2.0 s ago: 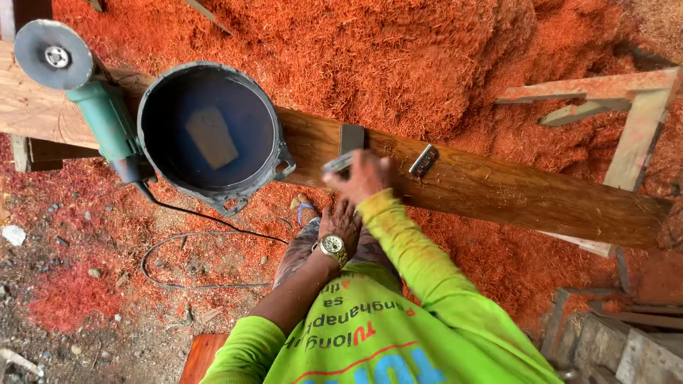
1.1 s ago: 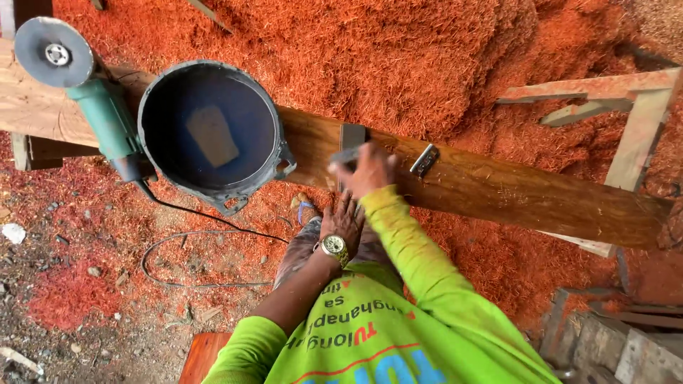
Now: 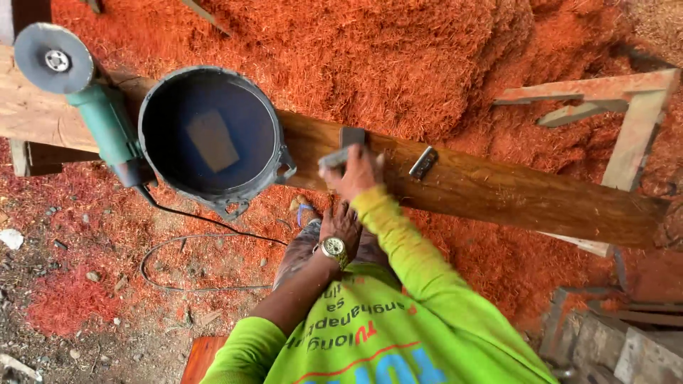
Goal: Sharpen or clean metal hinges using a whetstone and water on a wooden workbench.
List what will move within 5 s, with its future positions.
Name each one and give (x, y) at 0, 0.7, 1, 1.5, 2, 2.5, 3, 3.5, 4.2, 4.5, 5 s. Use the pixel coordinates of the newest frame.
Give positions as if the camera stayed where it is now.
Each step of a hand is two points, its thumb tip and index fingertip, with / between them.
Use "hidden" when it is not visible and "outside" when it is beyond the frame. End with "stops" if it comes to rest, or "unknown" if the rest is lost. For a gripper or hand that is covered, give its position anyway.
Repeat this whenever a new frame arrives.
small slotted metal blade plate: (335, 160) (347, 156) (349, 157) (333, 167) (366, 133) (354, 155) (332, 169) (359, 144) (334, 173) (335, 172) (352, 148)
left hand: (349, 232)/(360, 214) (355, 229)/(363, 205) (354, 229)/(365, 206) (352, 234)/(357, 217) (351, 223)/(364, 194) (352, 230)/(365, 199) (347, 232)/(356, 211) (349, 230)/(364, 197) (355, 230)/(361, 213) (354, 230)/(362, 209) (353, 228)/(364, 200)
right hand: (315, 165)/(335, 150) (330, 168)/(360, 150) (329, 167)/(359, 154) (321, 174)/(342, 159) (351, 143)/(380, 129) (335, 168)/(363, 151) (320, 177)/(343, 159) (343, 151)/(374, 135) (323, 181)/(345, 163) (324, 180)/(346, 159) (335, 158)/(364, 135)

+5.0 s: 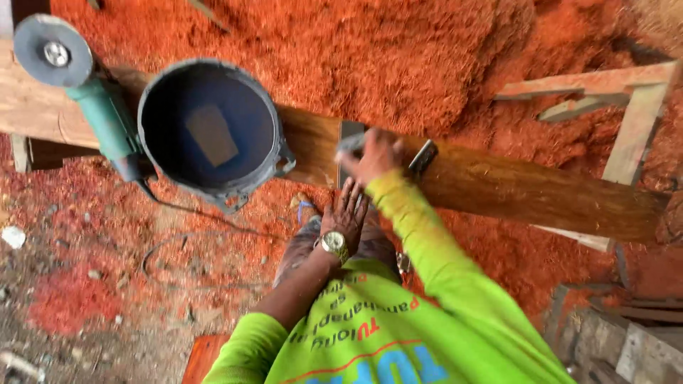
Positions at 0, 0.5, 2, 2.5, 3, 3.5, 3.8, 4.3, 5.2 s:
small slotted metal blade plate: (353, 143) (367, 140) (372, 137) (346, 160) (342, 160) (368, 136) (367, 135) (359, 153) (360, 150)
right hand: (336, 153)/(365, 130) (351, 148)/(386, 125) (357, 143)/(388, 124) (330, 170)/(358, 147) (327, 169)/(350, 150) (353, 145)/(380, 132) (353, 145)/(381, 126) (345, 164)/(373, 142) (348, 162)/(376, 136)

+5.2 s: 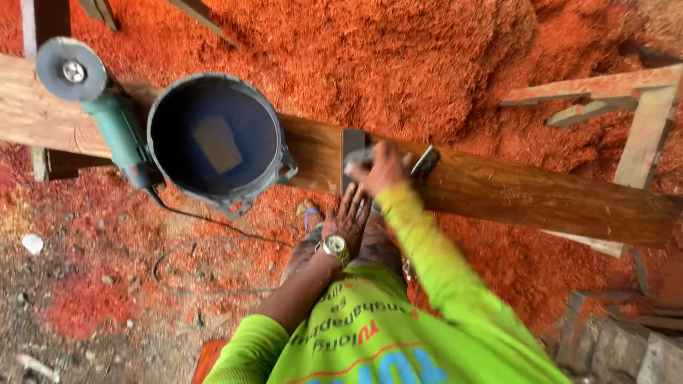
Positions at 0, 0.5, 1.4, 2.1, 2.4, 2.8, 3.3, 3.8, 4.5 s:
small slotted metal blade plate: (360, 156) (340, 174) (343, 174) (435, 153) (454, 192) (457, 175) (390, 186) (364, 192) (351, 197)
left hand: (355, 231)/(368, 198) (361, 234)/(362, 214) (361, 234)/(368, 207) (353, 220)/(372, 194) (362, 224)/(367, 186) (364, 221)/(372, 198) (355, 206)/(354, 180) (361, 213)/(355, 183) (350, 207)/(346, 198)
right hand: (348, 168)/(376, 143) (332, 184)/(350, 165) (334, 185)/(353, 163) (427, 144)/(427, 146) (478, 202)/(439, 188) (485, 185)/(445, 178) (420, 178)/(381, 189) (388, 176)/(358, 198) (372, 178)/(350, 207)

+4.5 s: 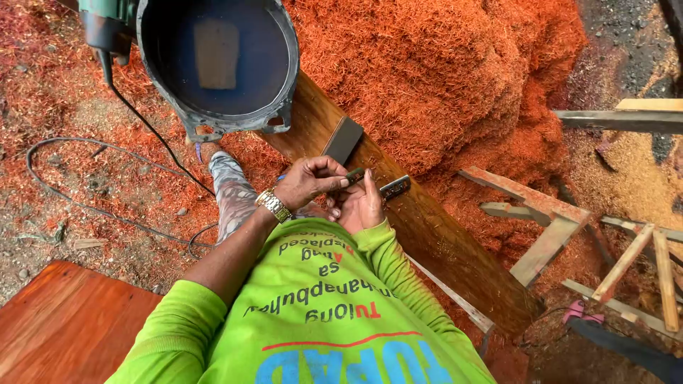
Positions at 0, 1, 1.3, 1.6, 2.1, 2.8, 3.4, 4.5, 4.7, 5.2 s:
small slotted metal blade plate: (348, 179) (347, 183) (343, 183) (341, 184) (340, 184) (334, 186) (332, 187) (334, 177) (333, 177) (334, 168)
left hand: (345, 187)/(345, 176) (333, 184)/(344, 173) (332, 184)/(341, 173) (331, 183)/(339, 174) (332, 182)/(335, 175) (330, 181)/(335, 174) (338, 177)/(337, 179) (331, 174)/(327, 168) stops
right hand: (373, 174)/(341, 187) (371, 176)/(338, 181) (370, 170)/(334, 179) (367, 177)/(337, 185) (366, 177)/(333, 181) (362, 171)/(325, 185) (358, 172)/(327, 190) (340, 190)/(341, 183) (341, 191)/(341, 185) (338, 185)/(341, 177)

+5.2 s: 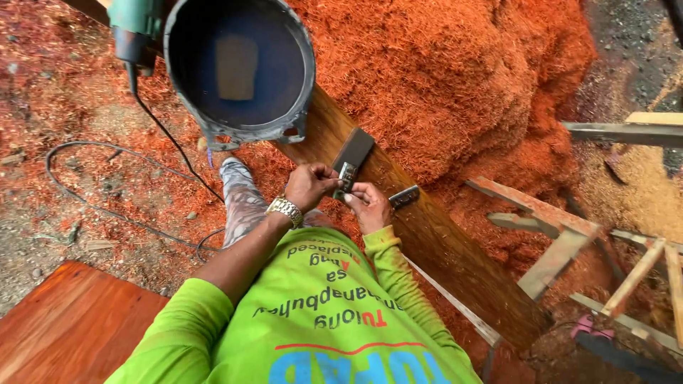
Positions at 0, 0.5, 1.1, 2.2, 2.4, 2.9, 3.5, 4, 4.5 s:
small slotted metal blade plate: (345, 180) (362, 169) (361, 164) (368, 150) (352, 179) (349, 182) (344, 189) (351, 183) (358, 176)
left hand: (340, 186)/(339, 181) (330, 191)/(330, 185) (314, 205)/(328, 196) (309, 205)/(314, 207) (313, 199)/(319, 198) (316, 199)/(318, 201) (320, 199)/(322, 203) stops
right hand: (348, 198)/(351, 189) (364, 183)/(369, 176) (361, 169)/(370, 143) (370, 157)/(380, 134) (352, 185)/(361, 162) (350, 189)/(358, 167) (345, 195)/(353, 172) (351, 190)/(359, 167) (358, 183)/(368, 159)

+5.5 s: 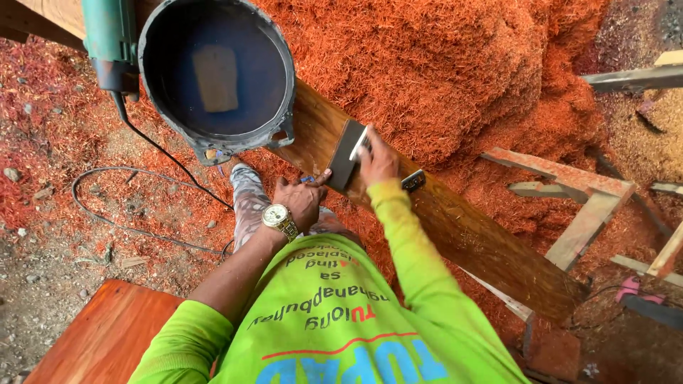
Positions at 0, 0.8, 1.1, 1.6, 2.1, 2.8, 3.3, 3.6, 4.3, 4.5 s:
small slotted metal blade plate: (361, 143) (350, 171) (346, 176) (384, 136) (371, 184) (363, 185) (358, 192) (356, 191) (351, 195) (349, 200)
left hand: (310, 200)/(320, 194) (314, 197)/(317, 201) (313, 198)/(319, 200) (326, 194)/(336, 169) (355, 186)/(352, 162) (349, 190)/(346, 170) (354, 196)/(357, 186) (353, 195)/(355, 181) (347, 189)/(352, 177) (344, 191)/(352, 185)
right hand: (362, 150)/(371, 126) (350, 176)/(357, 153) (346, 183)/(352, 160) (390, 128)/(388, 115) (398, 177)/(367, 180) (379, 186)/(374, 180) (373, 188)/(367, 185) (371, 189)/(364, 185) (368, 188)/(362, 185) (366, 192)/(360, 189)

